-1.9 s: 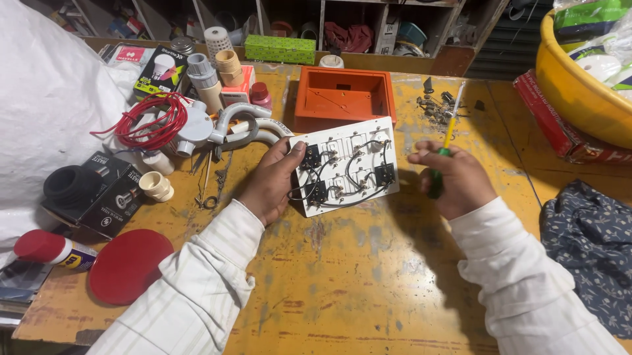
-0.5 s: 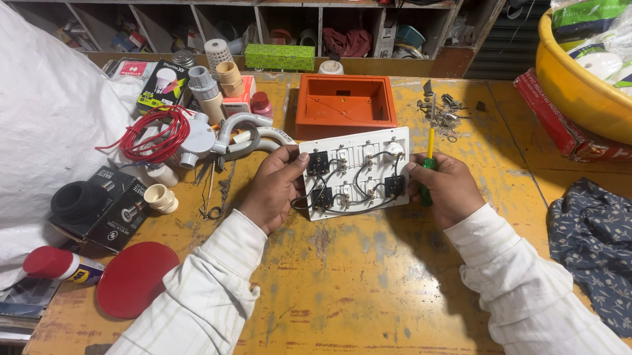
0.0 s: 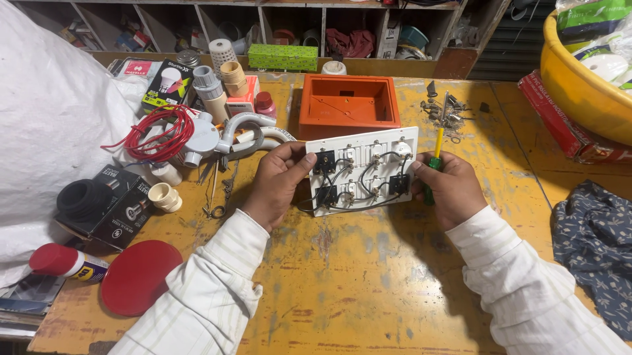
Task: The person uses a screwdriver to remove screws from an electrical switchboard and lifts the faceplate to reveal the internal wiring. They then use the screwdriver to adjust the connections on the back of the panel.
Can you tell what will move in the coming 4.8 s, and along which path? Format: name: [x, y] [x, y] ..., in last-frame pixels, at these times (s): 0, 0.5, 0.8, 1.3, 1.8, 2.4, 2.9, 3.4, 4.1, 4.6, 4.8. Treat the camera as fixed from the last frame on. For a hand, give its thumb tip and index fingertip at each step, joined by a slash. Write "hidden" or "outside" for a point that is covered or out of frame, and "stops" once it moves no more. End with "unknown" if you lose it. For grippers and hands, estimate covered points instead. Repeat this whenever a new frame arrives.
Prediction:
white switchboard panel: [361, 171] [369, 169] [358, 169] [360, 186] [350, 188] [350, 188] [350, 188] [350, 188] [350, 188] [356, 183] [347, 174]
green-handled screwdriver with yellow shaft: [436, 153] [450, 150] [442, 154] [413, 159] [359, 181] [375, 183] [378, 172] [363, 189] [378, 165] [379, 155] [373, 158]
left hand: [313, 156]/[317, 148] [308, 174]/[319, 170] [306, 169]/[302, 155] [318, 191]/[312, 176] [342, 181]/[344, 171] [269, 124]/[275, 123] [332, 179]/[330, 168] [334, 192]/[343, 187] [297, 161]/[287, 157] [322, 166]/[308, 153] [314, 156]/[304, 144]
right hand: [416, 164]/[417, 162] [426, 168]/[426, 161] [415, 177]/[416, 174] [414, 172]/[411, 160] [369, 204]/[371, 187] [374, 196]/[376, 182] [388, 183]/[389, 167] [376, 199]/[370, 183] [391, 183]/[391, 170] [388, 177]/[386, 165] [390, 178]/[392, 165]

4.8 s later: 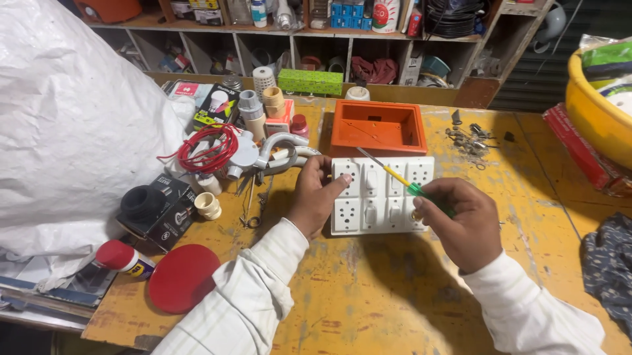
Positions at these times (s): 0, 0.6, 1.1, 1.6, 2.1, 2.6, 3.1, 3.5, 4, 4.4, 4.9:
white switchboard panel: [381, 196] [388, 198] [386, 205] [390, 205] [390, 205] [390, 205] [390, 205] [390, 208] [374, 191] [376, 181] [378, 181]
green-handled screwdriver with yellow shaft: [405, 182] [413, 183] [398, 189] [399, 204] [415, 189] [399, 203] [401, 195] [414, 178] [423, 170] [399, 203] [402, 208]
left hand: [348, 178]/[338, 166] [353, 181]/[349, 166] [360, 195]/[352, 178] [327, 158]/[333, 160] [364, 190]/[367, 180] [372, 203]/[380, 200] [370, 191]/[369, 181] [354, 196]/[332, 185] [344, 176]/[337, 164] [352, 180]/[338, 170] [355, 182]/[342, 175]
right hand: [420, 202]/[423, 190] [429, 199]/[430, 192] [416, 201]/[416, 197] [402, 215]/[407, 205] [432, 203]/[434, 191] [417, 214]/[415, 204] [424, 208]/[423, 197] [440, 189]/[436, 189] [444, 190]/[444, 184] [419, 223]/[421, 214] [418, 224]/[421, 217]

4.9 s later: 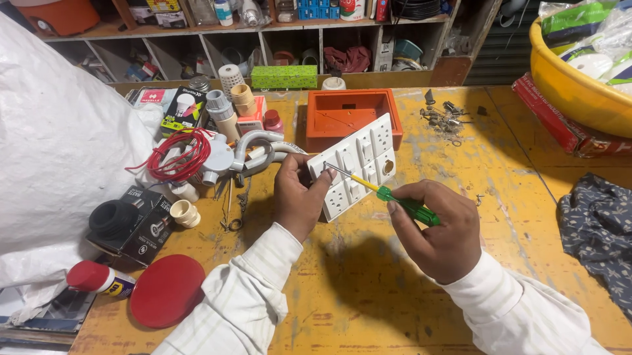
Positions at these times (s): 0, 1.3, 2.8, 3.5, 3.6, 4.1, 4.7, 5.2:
green-handled screwdriver with yellow shaft: [379, 190] [361, 189] [372, 171] [375, 176] stops
left hand: [332, 171]/[319, 164] [330, 169]/[318, 162] [307, 162]/[315, 154] [322, 172]/[326, 166] stops
right hand: [396, 205]/[398, 197] [364, 211]/[378, 200] [380, 189]/[391, 156] [389, 192]/[392, 171] [390, 199]/[391, 175] [389, 198]/[396, 173] [387, 198]/[393, 170] [390, 197]/[397, 174]

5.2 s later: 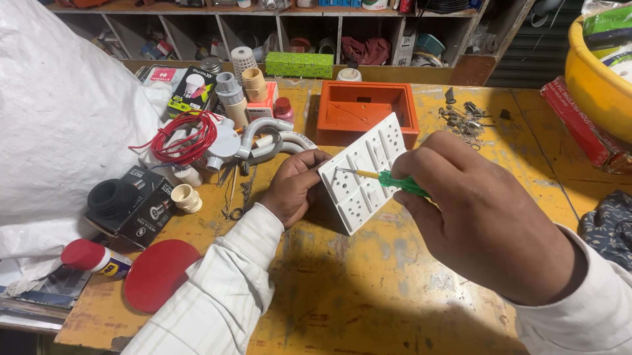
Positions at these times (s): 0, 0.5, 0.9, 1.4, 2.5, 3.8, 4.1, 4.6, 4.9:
right hand: [397, 201]/[406, 176] [397, 197]/[408, 173] [397, 199]/[404, 175] [394, 197]/[399, 169] [395, 190]/[402, 161] [399, 192]/[405, 167] [397, 188]/[406, 162] [397, 190]/[405, 161] [400, 193]/[407, 169]

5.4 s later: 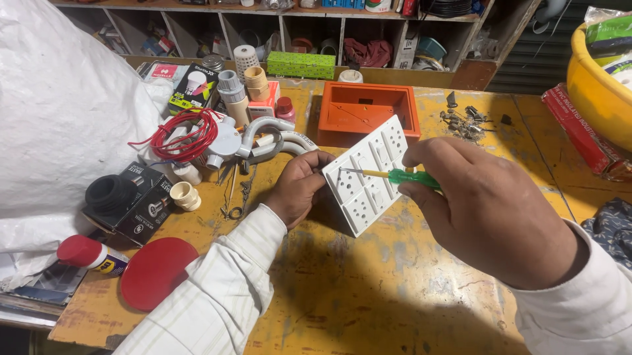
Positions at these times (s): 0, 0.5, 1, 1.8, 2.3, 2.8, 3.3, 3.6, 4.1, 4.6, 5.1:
white switchboard panel: [365, 175] [367, 174] [367, 175] [381, 178] [386, 177] [383, 179] [383, 178] [381, 177] [380, 189] stops
green-handled screwdriver with yellow shaft: [389, 176] [390, 173] [389, 170] [450, 150] [369, 221] [364, 220] [357, 222] [350, 219] [408, 193] [424, 204] [397, 233]
small metal screw: hidden [341, 168] [341, 168] hidden hidden hidden hidden hidden [371, 171] [376, 181] [373, 186]
left hand: [331, 176]/[339, 164] [331, 175]/[338, 164] [331, 173]/[337, 164] [348, 176]/[352, 171] [346, 176]/[350, 174] [337, 177]/[341, 178] [337, 178]/[339, 179] [337, 178]/[339, 180] [340, 170]/[343, 167] [365, 188]/[366, 178] [368, 193]/[369, 179]
right hand: [404, 193]/[416, 163] [407, 190]/[419, 159] [409, 185]/[419, 171] [420, 150]/[419, 146] [369, 200]/[371, 185] [365, 205]/[368, 192] [359, 204]/[357, 192] [359, 208]/[354, 187] [374, 180]/[371, 172] [384, 189]/[383, 182] [388, 197]/[386, 188]

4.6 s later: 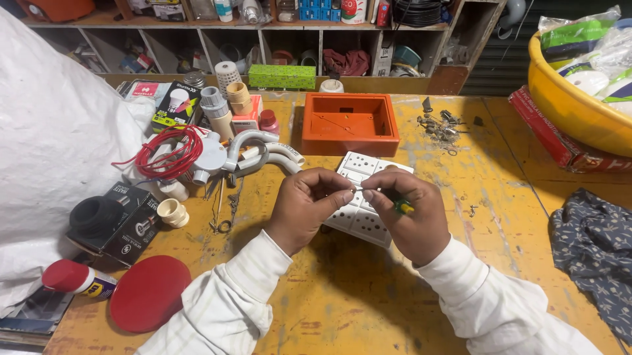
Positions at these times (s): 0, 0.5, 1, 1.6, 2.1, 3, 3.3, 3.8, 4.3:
green-handled screwdriver with yellow shaft: [404, 208] [380, 237] [387, 225] [394, 218] [401, 208] [405, 202] [405, 199] [410, 150] [417, 158]
left hand: [348, 196]/[349, 187] [352, 201]/[351, 188] [353, 199]/[350, 181] [354, 201]/[347, 187] [355, 203]/[350, 188] [356, 203]/[352, 190] [355, 202]/[351, 189] [286, 185]/[289, 177] [341, 218]/[328, 185]
right hand: [366, 196]/[365, 190] [370, 203]/[368, 195] [366, 201]/[367, 193] [368, 201]/[367, 198] [367, 199]/[368, 206] [369, 200]/[368, 206] [371, 194]/[368, 206] [408, 170]/[413, 170] [437, 167]/[439, 152]

